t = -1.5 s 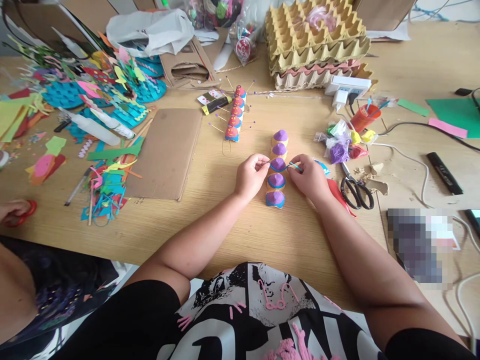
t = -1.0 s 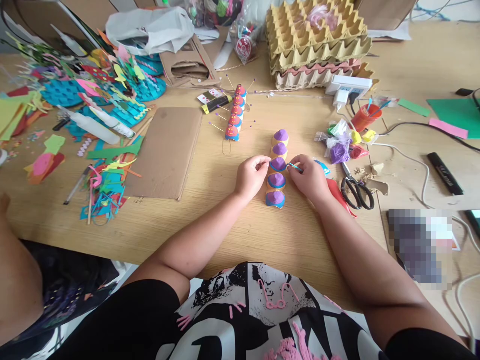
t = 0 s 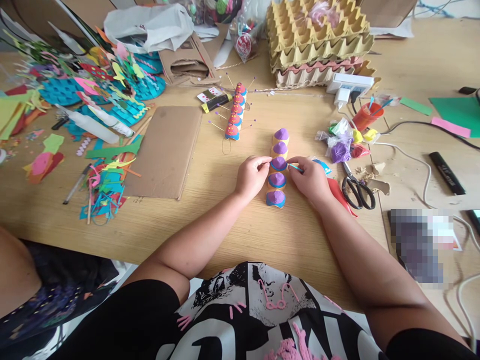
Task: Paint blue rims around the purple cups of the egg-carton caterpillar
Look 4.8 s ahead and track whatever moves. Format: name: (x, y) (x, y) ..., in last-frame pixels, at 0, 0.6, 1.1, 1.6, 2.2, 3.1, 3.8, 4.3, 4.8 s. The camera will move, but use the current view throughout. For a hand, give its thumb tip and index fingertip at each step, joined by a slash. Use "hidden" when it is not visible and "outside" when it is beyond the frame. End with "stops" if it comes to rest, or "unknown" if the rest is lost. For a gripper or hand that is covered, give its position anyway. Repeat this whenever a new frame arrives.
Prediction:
egg-carton caterpillar with purple cups: (278, 167) (278, 167) (280, 164) (284, 158) (284, 159) (279, 159) (280, 162) stops
thin blue paintbrush: (296, 167) (296, 169) (297, 165) (302, 157) (302, 157) (307, 159) (308, 162) stops
left hand: (266, 163)/(273, 160) (262, 163)/(269, 156) (265, 164)/(269, 156) (269, 157)/(268, 150) (279, 159)/(286, 158) (271, 161)/(278, 159) (272, 161)/(277, 159) stops
right hand: (290, 170)/(285, 164) (292, 170)/(287, 171) (290, 168)/(285, 168) (289, 161)/(290, 164) (291, 164)/(290, 164) (300, 157)/(295, 161) (293, 164)/(295, 164) (290, 166)/(292, 167) (289, 165)/(293, 167)

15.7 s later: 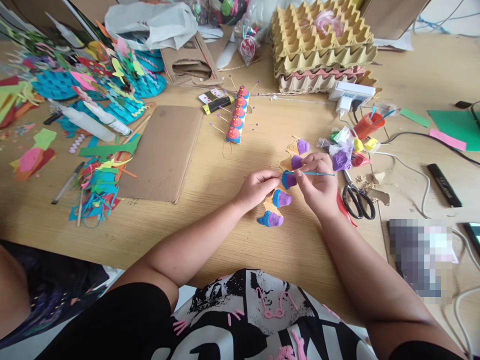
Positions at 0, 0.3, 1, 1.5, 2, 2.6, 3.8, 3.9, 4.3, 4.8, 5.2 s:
egg-carton caterpillar with purple cups: (286, 181) (286, 181) (286, 180) (286, 180) (286, 179) (286, 180) (283, 168) stops
left hand: (282, 179)/(285, 179) (281, 180)/(286, 181) (282, 179)/(286, 179) (281, 178)/(285, 179) (280, 179)/(284, 180) (280, 178)/(284, 178) (277, 166)/(283, 166) stops

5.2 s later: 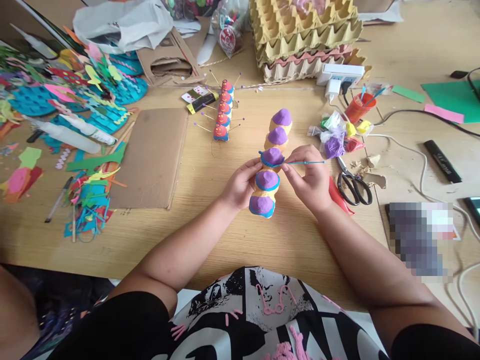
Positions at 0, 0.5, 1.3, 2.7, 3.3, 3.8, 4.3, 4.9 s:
thin blue paintbrush: (302, 163) (305, 164) (298, 172) (303, 177) (305, 175) stops
right hand: (279, 164)/(283, 165) (284, 163)/(288, 167) (279, 169)/(284, 173) (284, 168)/(291, 177) (286, 168)/(295, 178) (287, 167)/(295, 176) (289, 166)/(297, 176) (291, 164)/(298, 173)

